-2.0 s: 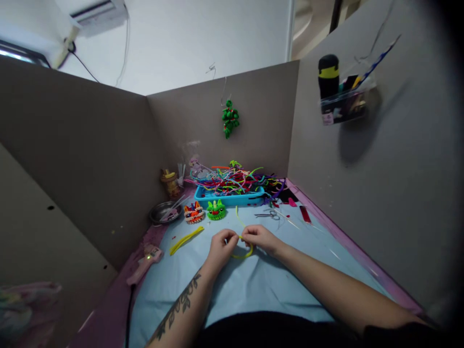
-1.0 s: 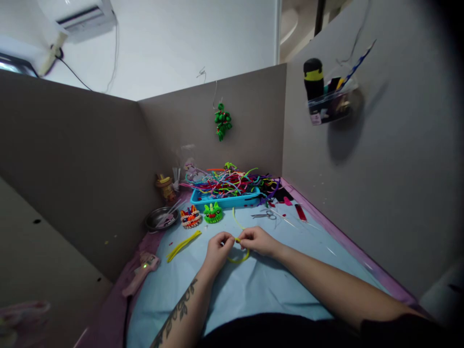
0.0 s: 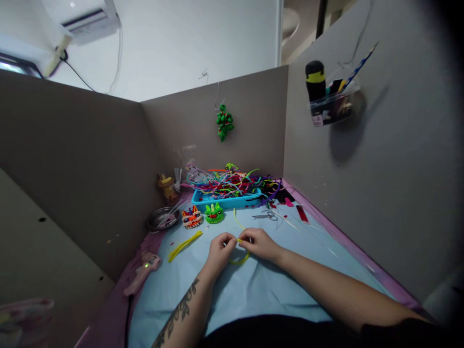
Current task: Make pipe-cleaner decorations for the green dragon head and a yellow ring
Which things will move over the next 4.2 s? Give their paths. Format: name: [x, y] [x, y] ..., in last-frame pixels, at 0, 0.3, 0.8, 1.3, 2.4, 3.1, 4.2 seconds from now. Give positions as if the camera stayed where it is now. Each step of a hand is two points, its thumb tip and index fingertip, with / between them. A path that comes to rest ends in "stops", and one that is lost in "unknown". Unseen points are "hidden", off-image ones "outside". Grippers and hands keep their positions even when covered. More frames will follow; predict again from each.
right hand: [241, 243]/[240, 245] [242, 242]/[239, 244] [240, 240]/[240, 243] [240, 237]/[242, 240] [241, 239]/[240, 239] [240, 239]/[241, 241] [242, 234]/[241, 234]

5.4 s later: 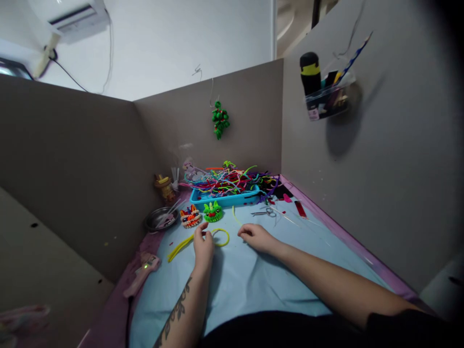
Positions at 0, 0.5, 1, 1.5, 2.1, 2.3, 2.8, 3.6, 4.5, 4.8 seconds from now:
yellow pipe-cleaner ring: [220, 238] [224, 238] [229, 232] [229, 231] [229, 231] [228, 231] [229, 232] [228, 231] [187, 233] [196, 232]
left hand: [209, 233]/[207, 224] [222, 246]/[220, 234] [218, 237]/[220, 230] [240, 238]/[237, 222] [218, 222]/[214, 212] [228, 237]/[226, 225] [227, 238]/[221, 223] [212, 226]/[214, 225] [190, 218]/[189, 229] [197, 226]/[194, 223]
right hand: [242, 236]/[238, 237] [236, 235]/[231, 236] [233, 274]/[234, 254] [236, 248]/[245, 250] [239, 222]/[235, 221] [235, 235]/[230, 224] [236, 233]/[230, 222] [238, 235]/[234, 234] [234, 236]/[231, 220] [227, 249]/[222, 230]

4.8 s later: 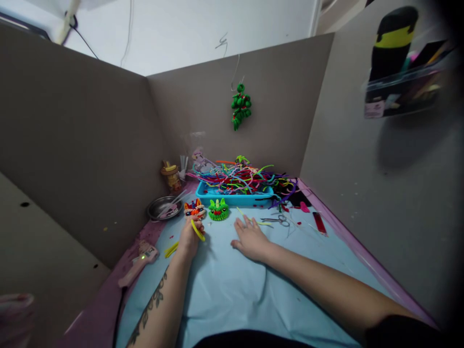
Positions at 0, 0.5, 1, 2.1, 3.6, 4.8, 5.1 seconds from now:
yellow pipe-cleaner ring: [198, 230] [195, 232] hidden [230, 237] [229, 240] [229, 248] [229, 248]
right hand: [229, 253]/[226, 231] [222, 245]/[224, 225] [241, 231]/[240, 218] [234, 229]/[232, 230] [233, 224]/[231, 226] [229, 228]/[229, 231] unknown

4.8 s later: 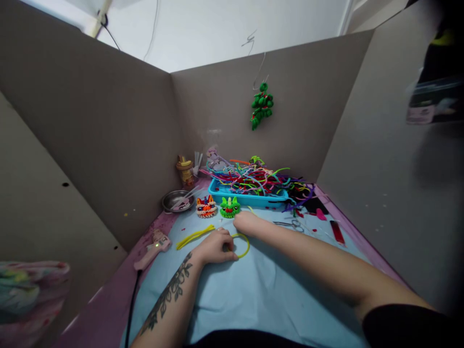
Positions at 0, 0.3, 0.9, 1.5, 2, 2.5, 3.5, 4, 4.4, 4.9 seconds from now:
yellow pipe cleaners: [195, 235] [195, 235] [195, 236] [210, 216] [223, 221] [226, 225] [240, 231] [229, 231] [229, 232] [234, 222]
yellow pipe cleaner: hidden hidden hidden hidden hidden hidden hidden hidden [269, 203] [236, 233]
thin pale green strip: [253, 211] [253, 211] [254, 210] [255, 210] [273, 218] stops
left hand: [238, 260]/[232, 252] [239, 260]/[233, 252] [208, 231]/[203, 229] [209, 222]/[208, 220] [220, 228]/[220, 220] [220, 210]/[221, 203] [243, 225]/[241, 222] [234, 219]/[232, 219] [219, 209]/[224, 215] [232, 220]/[228, 214]

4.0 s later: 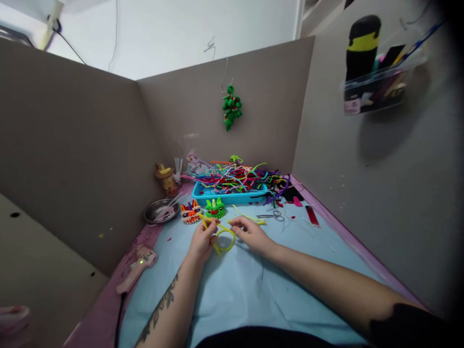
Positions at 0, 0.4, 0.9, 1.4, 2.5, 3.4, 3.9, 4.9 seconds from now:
yellow pipe cleaners: [210, 235] [210, 236] [213, 224] [220, 227] [218, 229] [217, 230] [214, 225] [227, 228]
yellow pipe cleaner: hidden [248, 200] [220, 235] [215, 246] [218, 247] [217, 246] [220, 243] [235, 226]
left hand: [216, 221]/[216, 221] [201, 214]/[207, 219] [215, 223]/[211, 217] [227, 230]/[226, 233] [216, 223]/[217, 223] [211, 222]/[212, 223] [214, 222]/[215, 222] [232, 234]/[232, 233]
right hand: [234, 229]/[232, 225] [245, 212]/[242, 218] [231, 235]/[232, 239] [229, 243]/[231, 249] [228, 248]/[233, 253] [228, 246]/[233, 251] [228, 244]/[233, 248] [233, 230]/[239, 236]

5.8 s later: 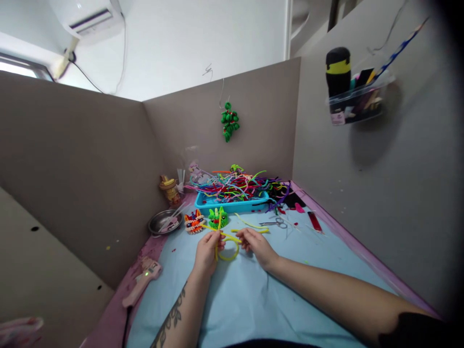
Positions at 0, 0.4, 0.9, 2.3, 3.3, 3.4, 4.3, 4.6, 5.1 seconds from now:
yellow pipe cleaner: [219, 232] [226, 230] [229, 230] [225, 234] [228, 231] [229, 231] [216, 224] [222, 226] [231, 230]
yellow pipe cleaner: [254, 232] [254, 232] [254, 232] [241, 242] [242, 254] [232, 255] [215, 239] [221, 242] [223, 242]
left hand: [222, 231]/[223, 233] [228, 235]/[225, 237] [230, 237]/[227, 243] [225, 240]/[222, 245] [226, 240]/[228, 240] [227, 241]/[229, 240] [216, 232]/[216, 237] [222, 234]/[220, 238] [229, 240]/[228, 239]
right hand: [243, 230]/[238, 237] [236, 239]/[235, 241] [237, 244]/[238, 243] [246, 238]/[246, 236] [238, 242]/[238, 241] [233, 249]/[235, 250] [243, 238]/[246, 241] [239, 243]/[241, 245] [235, 247]/[236, 249]

